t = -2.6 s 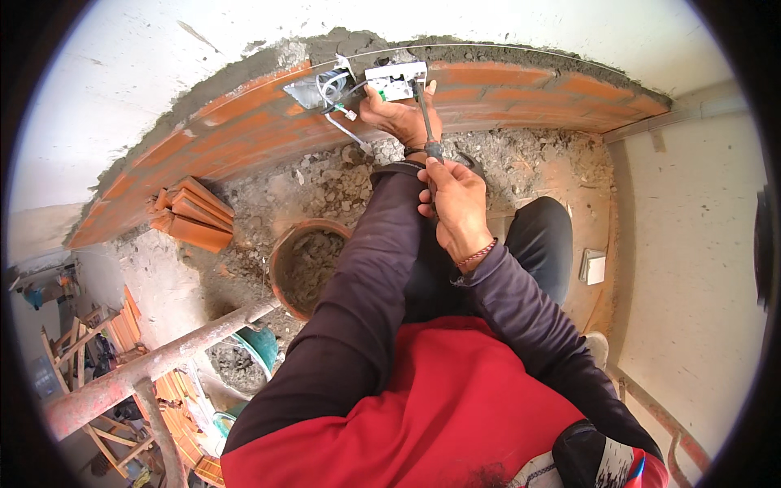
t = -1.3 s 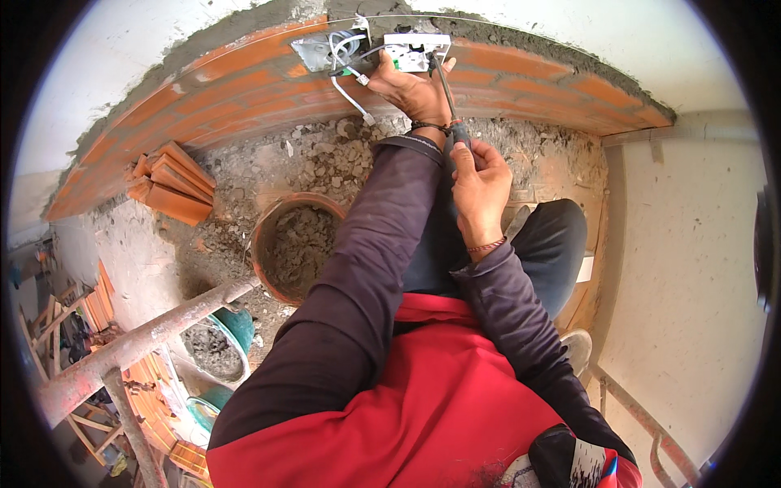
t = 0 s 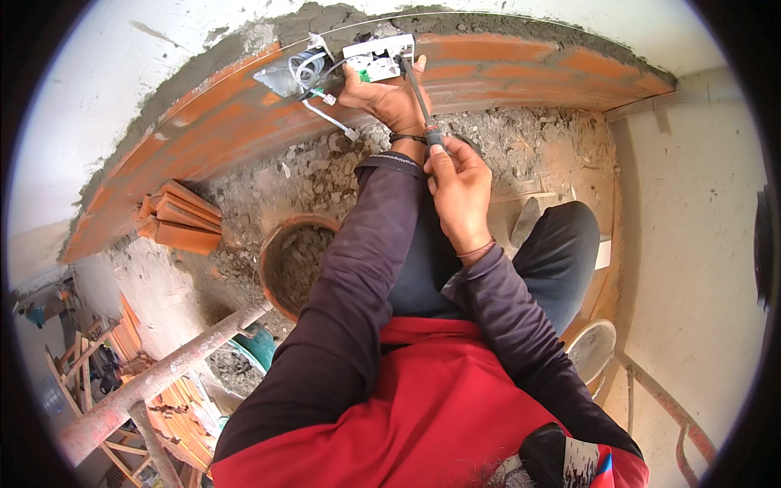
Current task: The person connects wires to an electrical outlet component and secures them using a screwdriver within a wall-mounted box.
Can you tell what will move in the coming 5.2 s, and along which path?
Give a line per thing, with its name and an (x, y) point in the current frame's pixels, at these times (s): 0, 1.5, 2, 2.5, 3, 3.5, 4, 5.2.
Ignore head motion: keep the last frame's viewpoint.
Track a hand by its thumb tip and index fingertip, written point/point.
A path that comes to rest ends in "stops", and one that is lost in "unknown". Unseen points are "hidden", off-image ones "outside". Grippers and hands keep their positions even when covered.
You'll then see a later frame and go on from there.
left hand: (423, 62)/(341, 64) (421, 64)/(341, 59) (428, 59)/(341, 59) (430, 61)/(349, 62) (428, 64)/(345, 64) (419, 72)/(340, 65) (418, 102)/(451, 110) (409, 81)/(352, 85)
right hand: (435, 148)/(433, 142) (432, 144)/(430, 147) (433, 144)/(428, 143) (458, 145)/(442, 137) (444, 147)/(433, 142) (426, 154)/(440, 142) (429, 154)/(434, 146) (423, 158)/(431, 156)

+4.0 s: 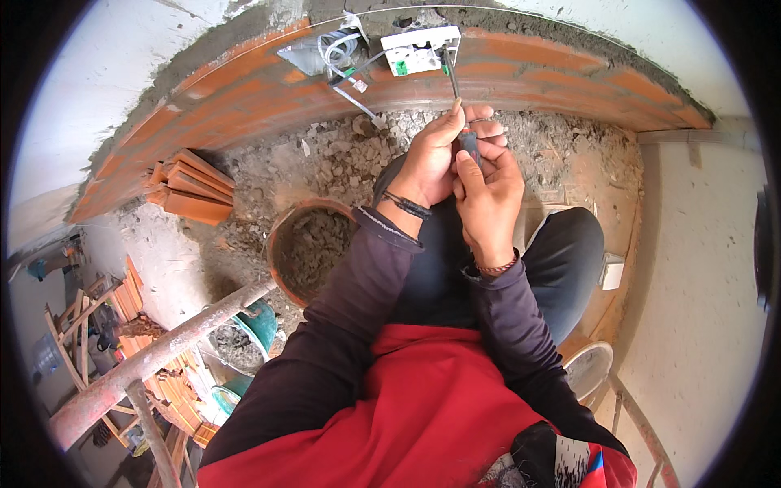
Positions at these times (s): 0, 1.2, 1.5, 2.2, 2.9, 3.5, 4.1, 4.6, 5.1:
screwdriver with black and red handle: (465, 131) (459, 133) (456, 133) (447, 128) (465, 124) (475, 124) (468, 123) (455, 131) (463, 127)
orange bucket of mortar: (315, 253) (315, 253) (315, 253) (315, 253) (315, 253) (326, 255) (304, 245) (242, 230) (251, 219)
left hand: (454, 99)/(488, 112) (447, 74)/(385, 69) (410, 38)/(420, 58) (388, 24)/(402, 39) (401, 24)/(419, 25) (325, 203)/(311, 217) (232, 214)/(241, 244) (190, 199)/(184, 215) (396, 30)/(402, 57)
right hand: (459, 155)/(466, 146) (453, 159)/(460, 156) (451, 157)/(454, 155) (446, 150)/(443, 154) (468, 143)/(461, 141) (484, 141)/(476, 150) (473, 145)/(464, 143) (461, 153)/(450, 148) (466, 151)/(454, 150)

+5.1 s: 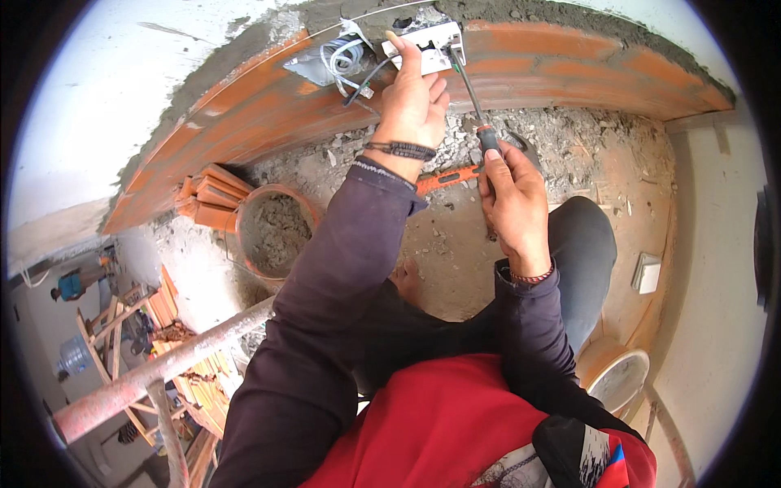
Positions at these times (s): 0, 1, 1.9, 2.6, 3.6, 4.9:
left hand: (404, 35)/(419, 62) (409, 24)/(438, 26) (412, 23)/(434, 25) (409, 24)/(431, 25) (408, 15)/(434, 36) (412, 18)/(434, 26)
right hand: (489, 154)/(478, 153) (491, 154)/(478, 145) (495, 156)/(491, 146) (487, 156)/(496, 143) (496, 150)/(507, 138) (500, 153)/(500, 143)

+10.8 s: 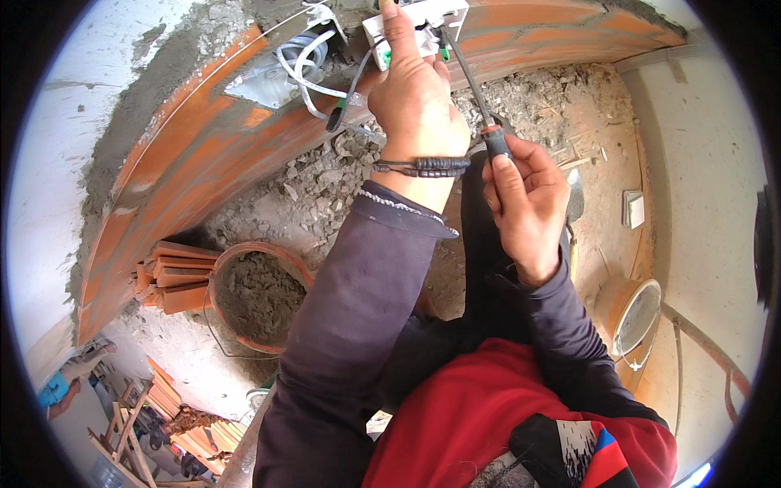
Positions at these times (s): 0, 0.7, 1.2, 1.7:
left hand: (385, 5)/(398, 13) (377, 10)/(393, 14) stops
right hand: (498, 155)/(494, 139) (496, 147)/(500, 137) (489, 154)/(494, 141) (526, 137)/(499, 136)

